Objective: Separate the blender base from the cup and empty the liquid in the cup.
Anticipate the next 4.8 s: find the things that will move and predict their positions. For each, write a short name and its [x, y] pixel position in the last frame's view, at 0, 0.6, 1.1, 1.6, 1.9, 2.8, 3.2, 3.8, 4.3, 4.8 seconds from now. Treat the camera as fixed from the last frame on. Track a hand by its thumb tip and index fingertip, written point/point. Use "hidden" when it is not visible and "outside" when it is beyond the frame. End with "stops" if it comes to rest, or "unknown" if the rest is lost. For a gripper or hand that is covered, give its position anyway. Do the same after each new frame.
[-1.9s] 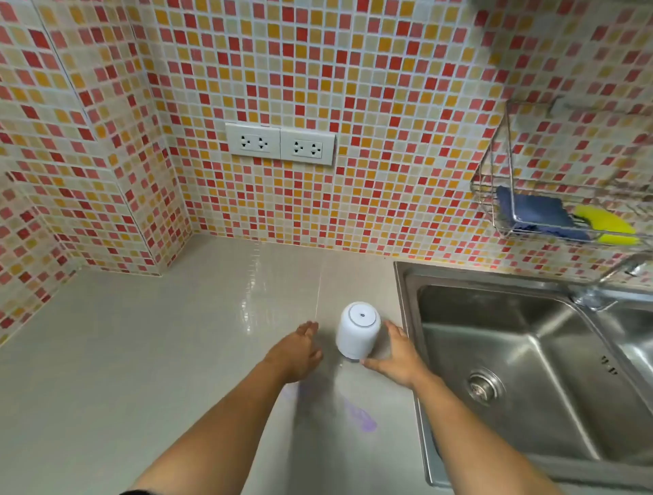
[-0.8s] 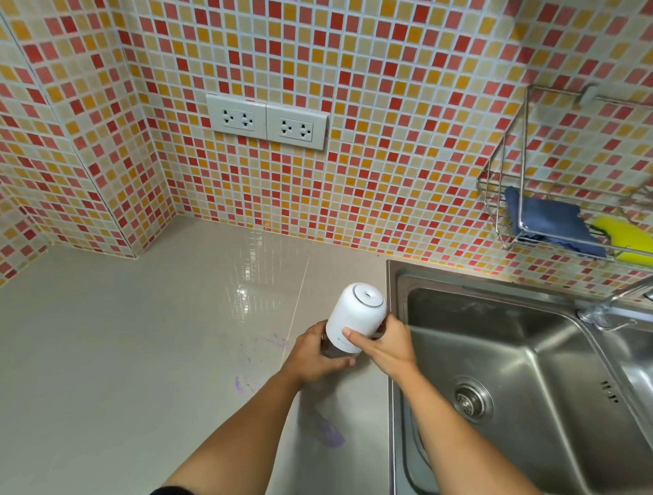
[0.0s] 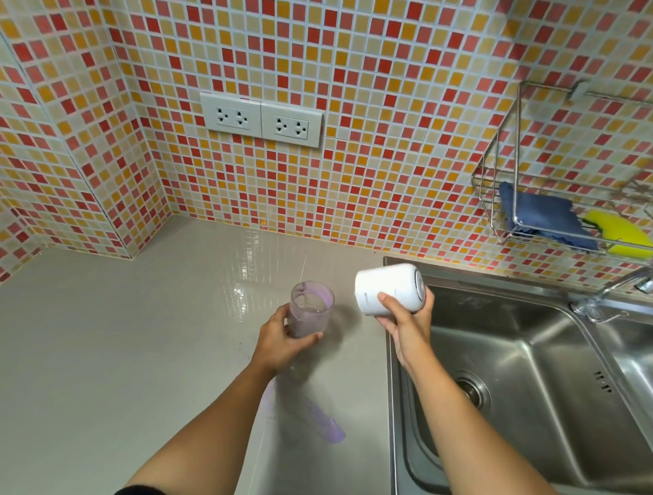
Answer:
white blender base: [390, 289] [362, 316] [351, 328] [346, 332] stops
clear blender cup: [310, 309] [298, 299] [293, 300] [368, 263] [501, 329] [547, 348] [547, 345] [563, 321] [565, 322] [566, 341]
blender blade shaft: hidden [357, 285] [352, 325] [350, 318] stops
left hand: [322, 335]/[301, 306] [312, 325]/[290, 296] [307, 327]/[285, 298] [389, 301]/[367, 246] [513, 374]/[482, 307] [531, 357]/[532, 329] [506, 358]/[543, 327] [565, 345]/[551, 311] [577, 352]/[549, 311] [584, 370]/[555, 337]
right hand: [376, 301]/[410, 282] [350, 328]/[373, 322] [330, 354]/[356, 324] [379, 382]/[420, 343] [468, 402]/[506, 380] [625, 412]/[620, 406] [624, 408]/[618, 404] [624, 353]/[639, 330] [611, 366]/[616, 343] [616, 383]/[607, 363]

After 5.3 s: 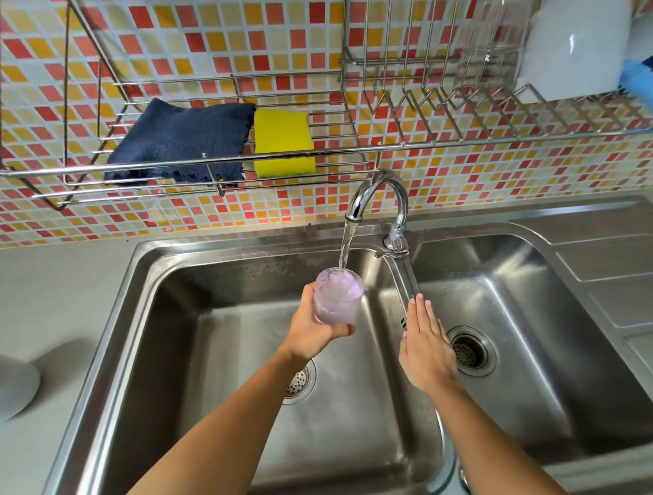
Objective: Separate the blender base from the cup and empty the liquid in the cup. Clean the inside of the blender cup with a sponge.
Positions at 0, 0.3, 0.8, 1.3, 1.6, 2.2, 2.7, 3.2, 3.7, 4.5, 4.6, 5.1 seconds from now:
clear blender cup: [338, 296] [339, 302] [334, 297] [329, 291] [331, 288] [324, 304] [308, 316] [309, 314] [251, 294] [229, 292] [236, 294] [274, 311]
yellow and green sponge: [283, 143] [283, 143] [283, 143] [283, 143] [283, 143] [283, 143] [283, 143] [283, 143] [278, 141] [303, 297] [297, 295] [298, 317]
chrome faucet handle: [385, 254] [385, 254] [385, 254] [384, 254] [386, 247] [408, 249] stops
left hand: [355, 331]/[333, 290] [355, 339]/[337, 293] [351, 334]/[334, 287] [348, 329]/[331, 281] [349, 326]/[331, 278] [333, 339]/[317, 288] [275, 326]/[308, 283] [289, 337]/[303, 283] [261, 352]/[251, 277] [258, 338]/[221, 257] [268, 338]/[231, 262] [302, 356]/[270, 274]
right hand: [410, 333]/[416, 300] [410, 333]/[415, 302] [408, 320]/[415, 296] [392, 266]/[385, 239] [390, 246]/[391, 246] [402, 341]/[414, 326] [414, 357]/[420, 324] [416, 318]/[425, 294] [257, 107]/[293, 60] [308, 329]/[276, 283] [313, 326]/[283, 282] [323, 335]/[302, 329]

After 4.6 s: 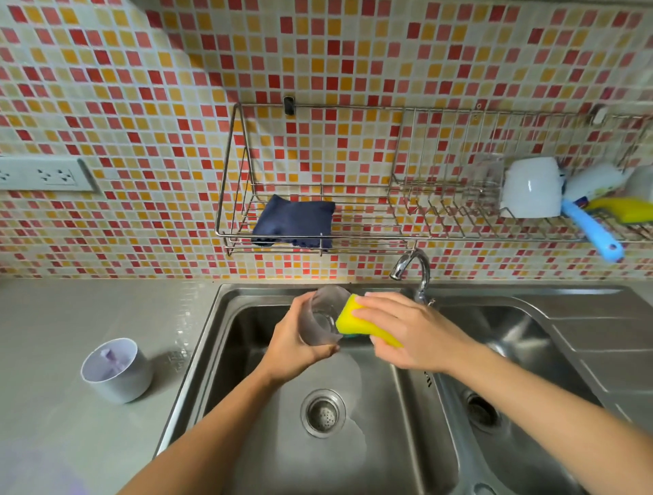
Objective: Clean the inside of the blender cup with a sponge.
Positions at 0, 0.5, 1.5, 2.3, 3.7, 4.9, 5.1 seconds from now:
clear blender cup: [324, 316] [347, 329] [375, 351] [379, 353] [388, 366] [389, 350] [391, 347]
yellow and green sponge: [362, 320] [357, 338] [393, 356] [387, 361] [404, 361] [400, 376] [395, 363]
left hand: [341, 348]/[324, 295] [363, 362]/[347, 306] [374, 390]/[370, 318] [389, 386]/[375, 320] [390, 396]/[392, 316] [391, 385]/[381, 320] [394, 379]/[387, 318]
right hand: [378, 335]/[359, 309] [379, 347]/[364, 343] [406, 365]/[416, 380] [410, 390]/[404, 391] [426, 369]/[437, 386] [407, 411]/[394, 382] [421, 392]/[403, 376]

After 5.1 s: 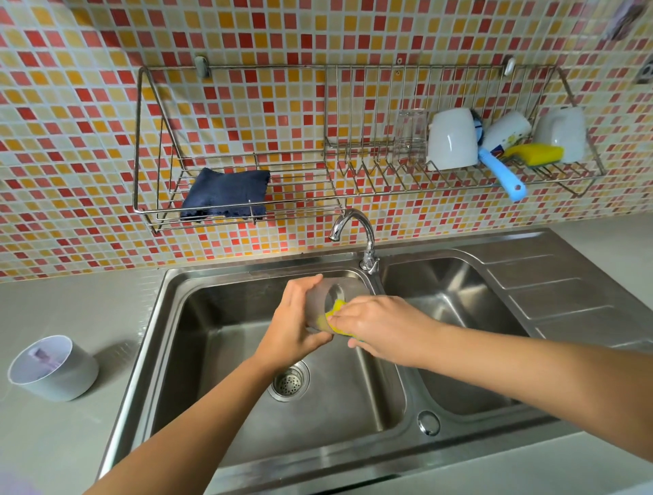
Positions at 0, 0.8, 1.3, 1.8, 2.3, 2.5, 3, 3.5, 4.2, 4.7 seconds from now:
clear blender cup: [330, 302] [309, 299] [290, 283] [264, 277] [310, 291] [306, 299] [295, 303] [336, 289] [337, 298] [328, 306]
yellow and green sponge: [336, 317] [349, 299] [306, 160] [289, 174] [295, 185] stops
chrome faucet handle: [374, 265] [374, 265] [374, 265] [374, 265] [374, 265] [374, 265] [357, 271] stops
left hand: [335, 331]/[322, 276] [304, 327]/[289, 278] [307, 312]/[273, 265] [284, 307]/[247, 261] [334, 321]/[303, 274] [333, 332]/[301, 284] [323, 320]/[296, 293] [355, 297]/[329, 285] [350, 297]/[331, 294] [344, 304]/[327, 294]
right hand: [357, 338]/[340, 327] [350, 310]/[337, 285] [300, 164]/[304, 145] [276, 166]/[295, 157] [396, 281]/[403, 262] [378, 295]/[390, 258] [357, 299]/[362, 272] [375, 335]/[384, 325] [375, 332]/[385, 318] [374, 336]/[385, 323]

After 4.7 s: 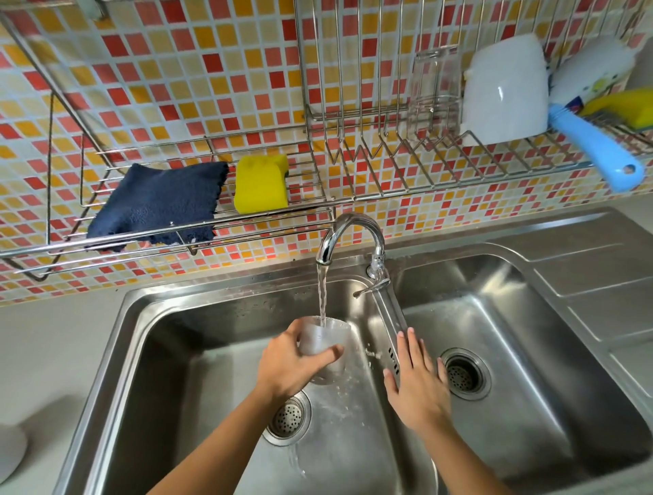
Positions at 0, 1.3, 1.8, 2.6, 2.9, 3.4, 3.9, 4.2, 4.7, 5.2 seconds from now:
clear blender cup: [323, 347] [318, 324] [308, 336] [279, 345] [274, 338] [208, 362] outside outside outside outside
chrome faucet handle: [364, 291] [363, 287] [386, 277] stops
left hand: [344, 348]/[322, 327] [336, 351]/[312, 308] [324, 360]/[300, 316] [260, 389]/[292, 342] [264, 381]/[297, 347] [221, 391]/[184, 338] outside outside outside outside
right hand: [389, 376]/[402, 352] [368, 289]/[365, 279] [377, 312]/[398, 294] [379, 380]/[389, 353] [376, 381]/[389, 361] [280, 414]/[293, 374] [56, 453]/[88, 401] [25, 476]/[86, 406] [22, 466]/[79, 402] outside

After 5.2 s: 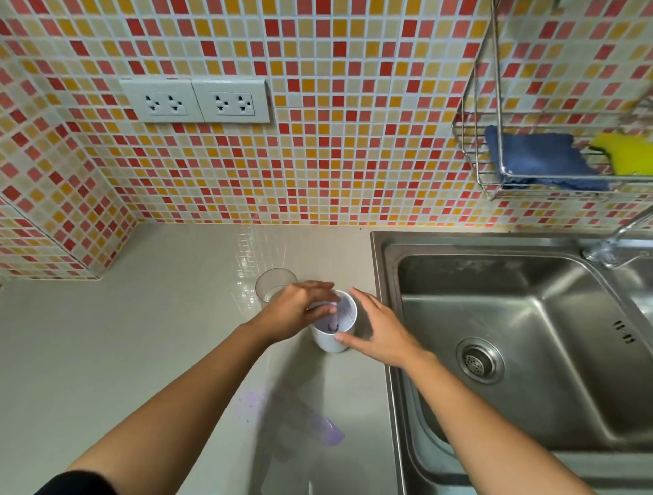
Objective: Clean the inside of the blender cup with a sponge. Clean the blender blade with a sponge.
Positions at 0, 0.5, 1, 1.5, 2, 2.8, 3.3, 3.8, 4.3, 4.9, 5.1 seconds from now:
blender blade shaft: [334, 317] [335, 313] [393, 280] [579, 273] outside [631, 304] [630, 319] outside outside outside outside
yellow and green sponge: [625, 155] [625, 155] [625, 155] [617, 153] [589, 144] [618, 290] [631, 302] outside outside [648, 298] outside
left hand: [334, 309]/[337, 299] [341, 300]/[333, 296] [394, 258]/[383, 254] [562, 242]/[556, 260] outside/[646, 256] [611, 301]/[650, 317] [621, 322]/[639, 325] [652, 325]/outside [652, 327]/outside outside outside
right hand: [333, 336]/[347, 285] [340, 333]/[346, 286] [437, 252]/[435, 222] [650, 136]/outside [606, 154]/[635, 131] outside outside outside outside outside outside

